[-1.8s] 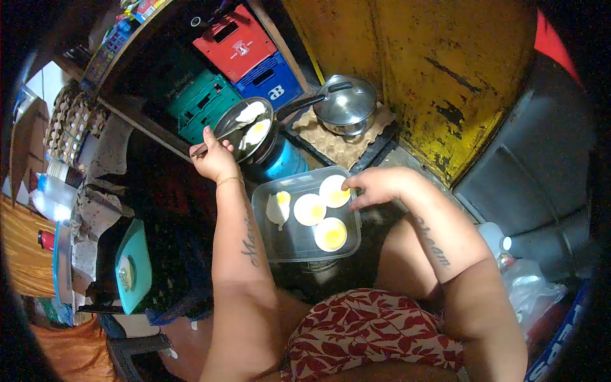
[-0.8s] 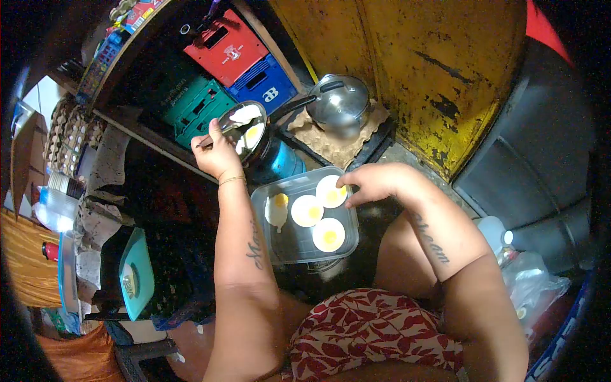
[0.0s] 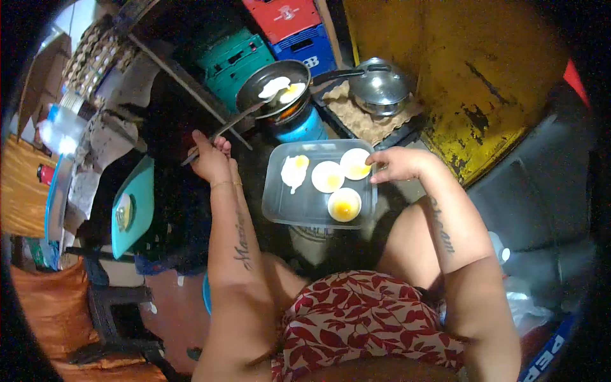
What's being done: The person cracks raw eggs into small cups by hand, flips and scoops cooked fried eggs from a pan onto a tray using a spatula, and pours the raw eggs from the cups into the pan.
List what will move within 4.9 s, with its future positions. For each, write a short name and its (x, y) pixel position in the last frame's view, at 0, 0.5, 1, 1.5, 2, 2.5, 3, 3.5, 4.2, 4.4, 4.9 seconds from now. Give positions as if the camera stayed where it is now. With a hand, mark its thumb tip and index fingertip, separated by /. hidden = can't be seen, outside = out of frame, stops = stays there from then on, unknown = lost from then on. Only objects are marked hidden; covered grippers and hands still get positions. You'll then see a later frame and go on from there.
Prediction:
long metal spatula: (232, 123) (217, 144) (225, 210) (229, 221) (229, 220) (230, 218) (212, 217) (215, 207) (222, 204) (220, 205) (214, 208)
fried egg: (274, 87) (263, 97) (285, 180) (283, 203) (287, 201) stops
small white cup: (327, 177) (327, 177) (327, 177) (327, 177) (327, 177) (327, 177) (327, 177) (327, 176) (305, 148) (278, 112) (250, 85)
left hand: (195, 132)/(206, 140) (174, 164)/(184, 170) (180, 216)/(184, 222) (209, 216)/(206, 227) (211, 213)/(208, 226) (213, 218)/(208, 229) (170, 243)/(179, 249) (176, 230)/(185, 238) (182, 226)/(190, 231) (184, 225)/(191, 231) (187, 227)/(192, 234)
right hand: (372, 184)/(367, 164) (373, 187)/(368, 166) (372, 191)/(372, 172) (368, 192)/(367, 172) (363, 195)/(364, 176) (362, 194)/(361, 178) (327, 167)/(324, 161) (323, 167)/(323, 163) (308, 138)/(308, 137) (287, 102)/(293, 103) (259, 80)/(261, 80)

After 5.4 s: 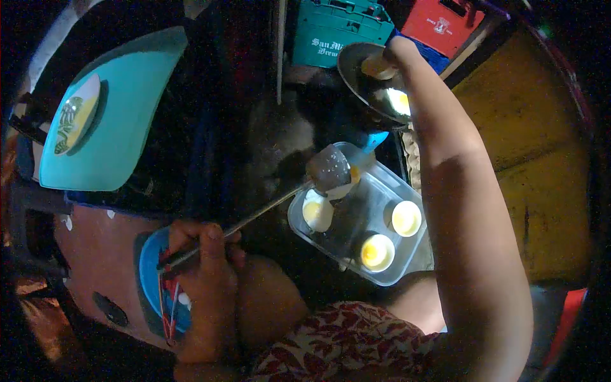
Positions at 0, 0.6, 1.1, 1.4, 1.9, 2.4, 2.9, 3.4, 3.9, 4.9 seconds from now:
long metal spatula: (258, 213) (268, 212) (273, 227) (271, 222) (282, 223) (287, 220) (293, 223) (292, 223) (306, 215) (361, 128)
small white cup: (378, 67) (386, 73) (384, 37) (418, 72) (362, 205) (349, 208) (345, 209) (375, 214) stops
left hand: (210, 224)/(207, 232) (212, 222)/(210, 232) (216, 236)/(212, 247) (197, 240)/(201, 252) (200, 240)/(204, 254) (203, 239)/(207, 252) (215, 238)/(217, 249) (213, 237)/(216, 245) (214, 226)/(222, 236) (297, 102)/(273, 131)
right hand: (382, 55)/(386, 48) (381, 37)/(388, 36) (390, 20)/(392, 21) (432, 86)/(434, 85) (378, 198)/(377, 194) (396, 196)/(392, 191) (363, 209)/(366, 200) (389, 201)/(386, 198) (414, 210)/(412, 208) (426, 214)/(425, 208)

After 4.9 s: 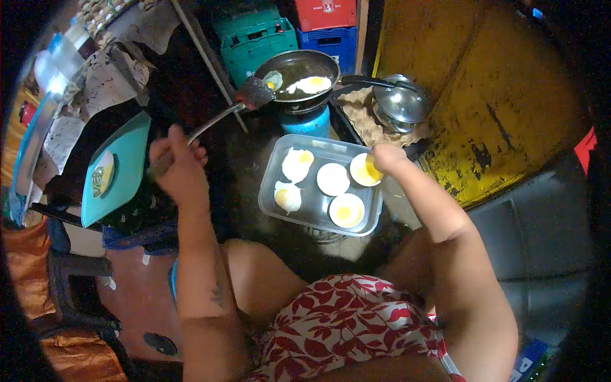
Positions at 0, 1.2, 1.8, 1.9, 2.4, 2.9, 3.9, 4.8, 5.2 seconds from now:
long metal spatula: (214, 121) (271, 74) (244, 89) (243, 89) (263, 95) (283, 92) (279, 100) (228, 90) (216, 95)
fried egg: (311, 85) (311, 85) (311, 85) (311, 85) (318, 81) (322, 77) (322, 82) (280, 65) (272, 66)
small white cup: (367, 169) (378, 175) (379, 175) (379, 174) (378, 173) (378, 173) (380, 171) (318, 73) (308, 75)
left hand: (174, 127)/(178, 141) (261, 57)/(252, 80) (200, 75)/(201, 88) (202, 77)/(202, 89) (233, 88)/(234, 100) (266, 84)/(266, 97) (252, 91)/(258, 108) (200, 93)/(205, 107) (193, 93)/(199, 107)
right hand: (378, 161)/(378, 158) (394, 169)/(394, 165) (396, 168)/(394, 165) (396, 168)/(395, 165) (394, 167)/(393, 164) (395, 167)/(394, 164) (398, 168)/(397, 163) (333, 66)/(337, 67) (317, 62)/(319, 62)

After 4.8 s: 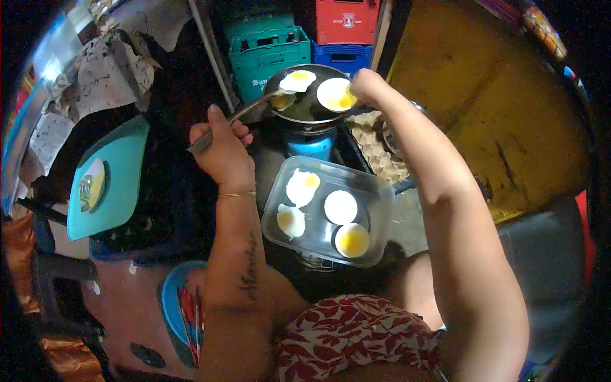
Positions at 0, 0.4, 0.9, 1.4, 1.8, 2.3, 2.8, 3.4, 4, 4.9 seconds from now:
long metal spatula: (248, 109) (232, 112) (242, 112) (246, 112) (252, 116) (253, 122) (254, 125) (259, 137) (256, 136) (236, 151)
fried egg: (298, 81) (283, 81) (292, 86) (295, 87) (306, 90) (315, 97) (317, 98) (332, 107) (329, 103) (337, 123)
small white cup: (341, 207) (341, 207) (341, 207) (341, 207) (341, 207) (341, 207) (341, 207) (338, 207) (338, 207) (373, 176)
small white cup: (337, 95) (324, 95) (330, 90) (333, 79) (347, 80) (379, 194) (372, 204) (381, 204) stops
left hand: (214, 107)/(219, 125) (205, 106)/(210, 124) (210, 108)/(215, 126) (210, 110)/(216, 129) (219, 111)/(223, 128) (210, 123)/(216, 136) (213, 125)/(218, 140) (211, 139)/(218, 149) (212, 138)/(220, 147) (171, 168)/(178, 174)
right hand: (354, 90)/(357, 90) (337, 82)/(338, 82) (346, 83)/(346, 77) (345, 77)/(348, 71) (361, 85)/(363, 85) (392, 190)/(393, 188) (383, 192)/(384, 193) (352, 199)/(350, 193) (351, 197)/(348, 194) (385, 178)/(385, 173)

